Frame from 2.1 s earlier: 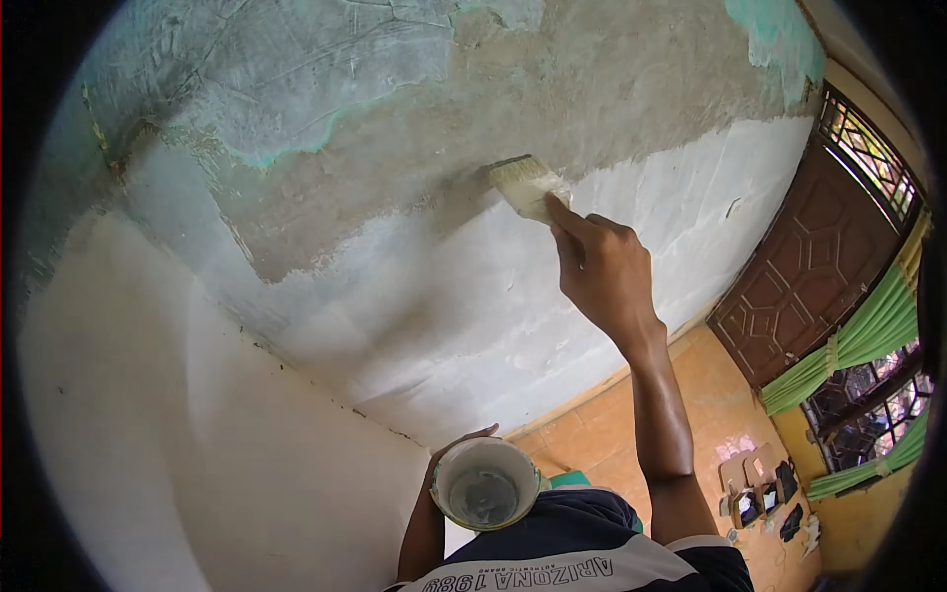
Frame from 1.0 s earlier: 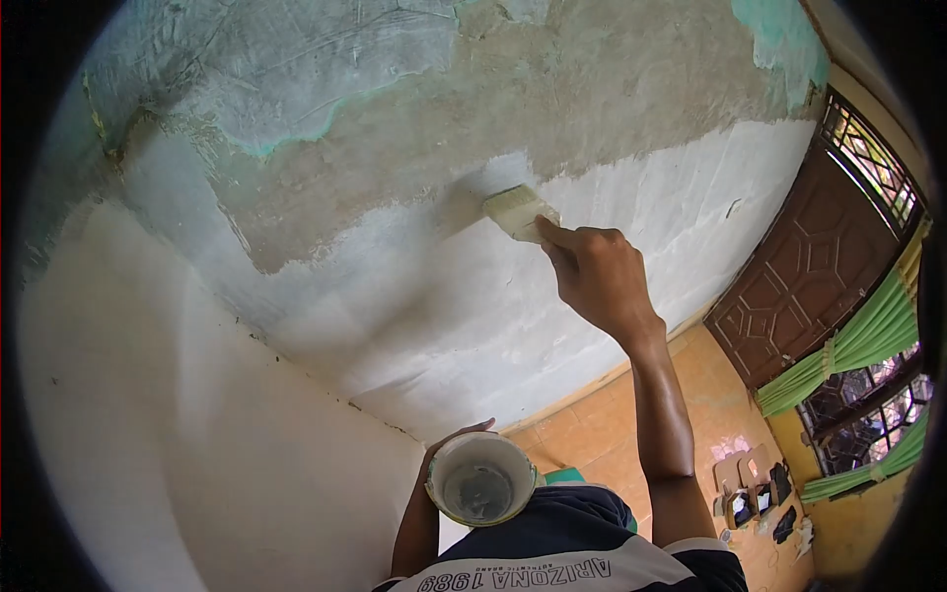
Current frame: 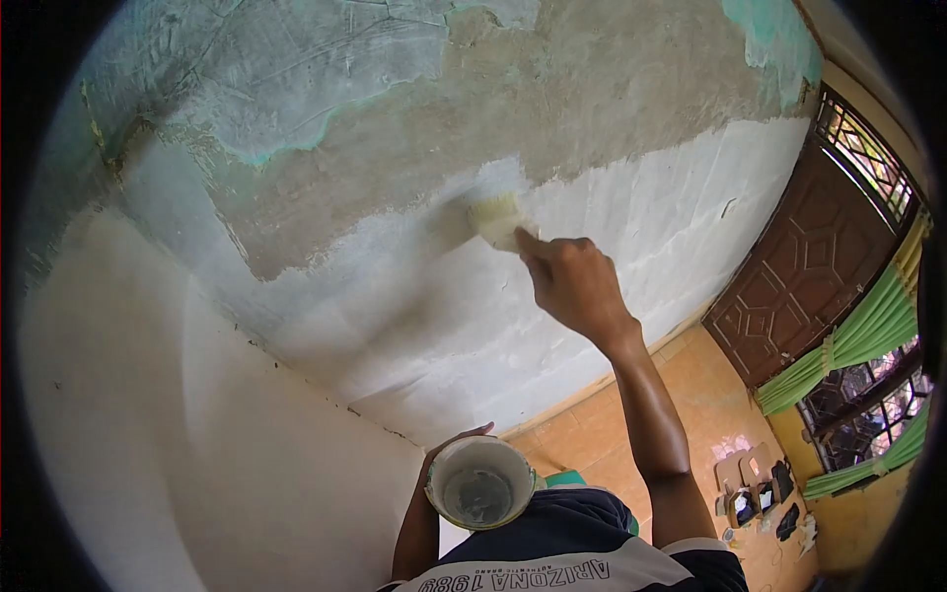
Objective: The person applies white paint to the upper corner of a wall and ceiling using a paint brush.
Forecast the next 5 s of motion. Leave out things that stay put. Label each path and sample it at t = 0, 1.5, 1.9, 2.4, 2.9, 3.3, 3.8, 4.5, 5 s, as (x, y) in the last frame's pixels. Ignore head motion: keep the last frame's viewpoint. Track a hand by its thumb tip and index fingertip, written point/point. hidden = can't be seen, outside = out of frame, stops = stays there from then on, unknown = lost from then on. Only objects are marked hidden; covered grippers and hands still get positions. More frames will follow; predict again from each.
paint brush: (500, 222) (507, 192) (522, 195) (520, 215) (533, 246) (536, 173) (542, 179) (556, 172) (546, 231)
small white paint bucket: (481, 482) (471, 475) (473, 476) (463, 472) (473, 472) (480, 476) (494, 475) (516, 466) (510, 467)
left hand: (480, 430)/(485, 445) (473, 426)/(480, 438) (468, 422)/(477, 436) (456, 415)/(468, 424) (466, 413)/(472, 434) (473, 416)/(477, 435) (491, 412)/(498, 433) (518, 407)/(518, 429) (512, 409)/(515, 431)
right hand: (538, 256)/(526, 234) (535, 232)/(527, 201) (554, 240)/(543, 206) (553, 257)/(542, 225) (559, 278)/(543, 247) (565, 224)/(553, 189) (576, 224)/(555, 192) (590, 209)/(572, 188) (575, 249)/(559, 230)

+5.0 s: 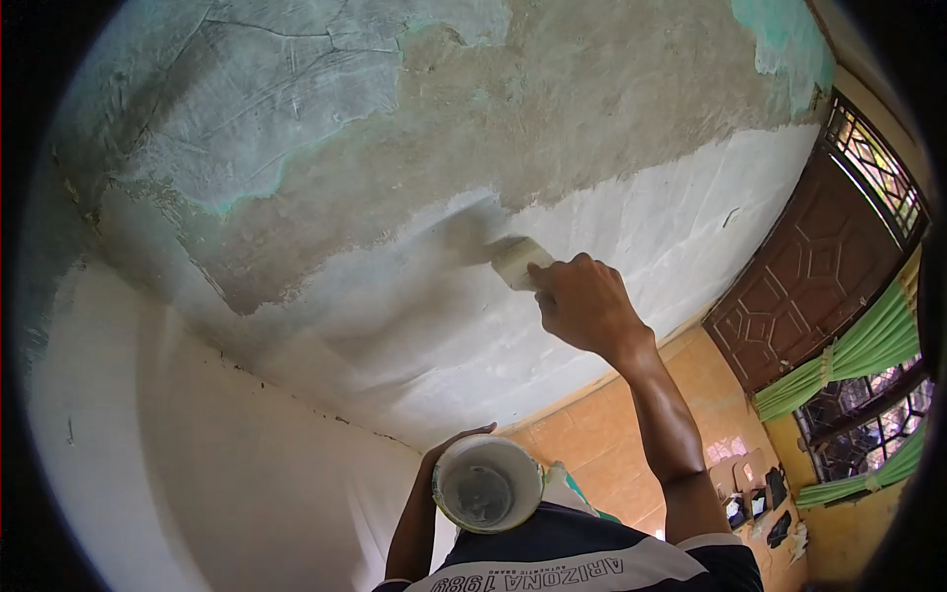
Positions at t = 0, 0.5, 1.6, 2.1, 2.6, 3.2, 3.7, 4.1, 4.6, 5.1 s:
paint brush: (521, 263) (519, 210) (528, 215) (516, 285) (523, 232) (532, 164) (522, 237) (519, 208) (521, 177) (526, 238)
small white paint bucket: (487, 484) (482, 481) (479, 481) (479, 480) (472, 482) (473, 489) (466, 491) stops
left hand: (491, 428)/(493, 450) (487, 426)/(487, 446) (483, 424)/(487, 449) (482, 426)/(488, 441) (474, 426)/(480, 448) (472, 431)/(478, 456) (457, 446)/(467, 445) (462, 442)/(469, 445) (459, 434)/(463, 457) (454, 433)/(457, 457)
right hand: (550, 285)/(536, 262) (546, 262)/(534, 224) (556, 259)/(545, 222) (545, 310)/(532, 288) (552, 274)/(538, 242) (559, 229)/(546, 190) (555, 268)/(539, 242) (552, 258)/(536, 224) (563, 232)/(546, 196) (562, 266)/(548, 244)

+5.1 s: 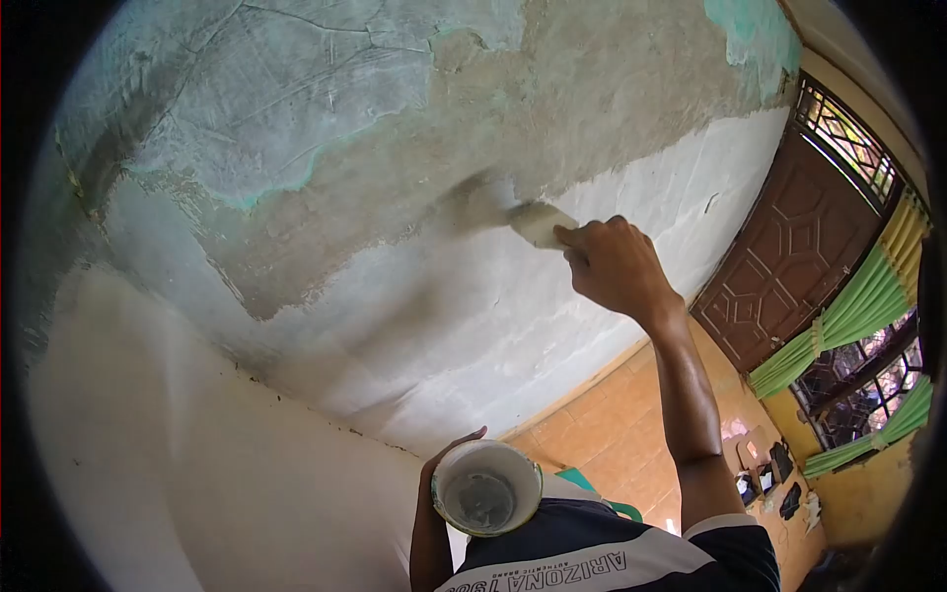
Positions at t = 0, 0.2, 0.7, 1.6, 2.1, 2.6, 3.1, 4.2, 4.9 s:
paint brush: (543, 225) (540, 192) (540, 217) (546, 229) (489, 406) (472, 496) (476, 486) (487, 487) (489, 519)
small white paint bucket: (487, 488) (486, 489) (485, 489) (487, 488) (483, 486) (494, 492) (503, 495) (515, 502) (515, 505)
left hand: (476, 429)/(481, 453) (478, 430)/(486, 456) (477, 431)/(484, 455) (477, 432)/(482, 450) (468, 446)/(476, 438) (477, 452)/(489, 455) (481, 430)/(491, 434) (499, 425)/(505, 427) (500, 451)/(506, 449)
right hand: (579, 247)/(563, 230) (577, 221)/(558, 199) (573, 252)/(556, 230) (579, 258)/(563, 242) (537, 405)/(511, 398) (503, 500)/(488, 501) (505, 503)/(502, 501) (520, 508)/(517, 509) (514, 513)/(504, 515)

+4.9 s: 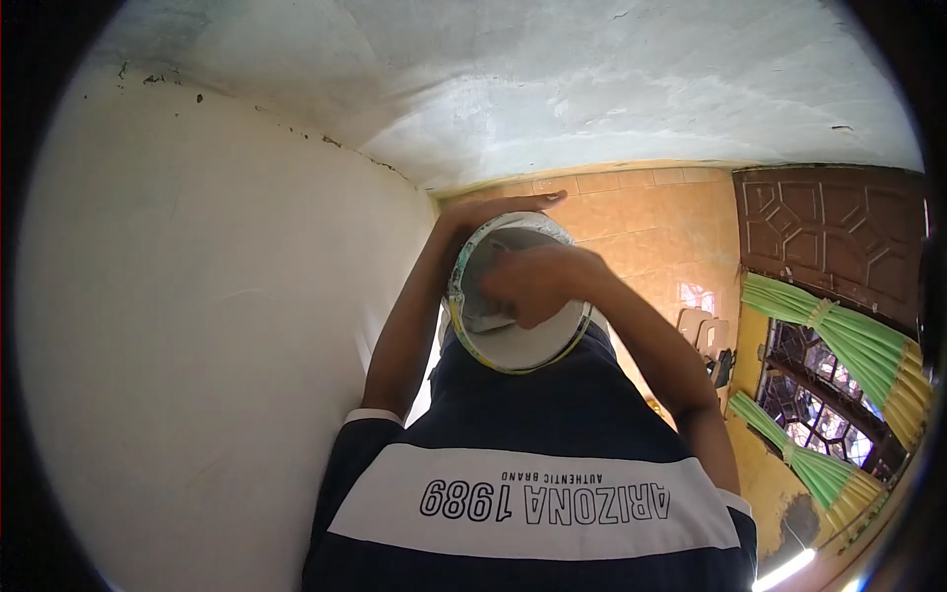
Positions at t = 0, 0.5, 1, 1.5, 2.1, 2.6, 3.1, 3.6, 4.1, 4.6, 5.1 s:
paint brush: (488, 312) (508, 296) (506, 245) (478, 265) (496, 277) (488, 266) (529, 271) (801, 66) hidden hidden hidden
small white paint bucket: (518, 292) (512, 288) (514, 285) (511, 282) (507, 280) (511, 283) (510, 280) (513, 274) (511, 274) (500, 252) (508, 253)
left hand: (526, 213)/(531, 212) (539, 185)/(542, 183) (545, 188)/(538, 189) (540, 179)/(543, 186) (528, 195)/(544, 200) (516, 211)/(529, 224) (520, 199)/(526, 219) (538, 194)/(537, 210) (537, 186)/(541, 201) (511, 158)/(521, 184) (524, 161)/(536, 187)
right hand: (525, 317)/(507, 311) (551, 311)/(542, 306) (526, 282)/(521, 277) (523, 291)/(491, 265) (543, 293)/(525, 283) (533, 284)/(502, 278) (573, 279)/(557, 272) (808, 142)/(813, 102) unknown

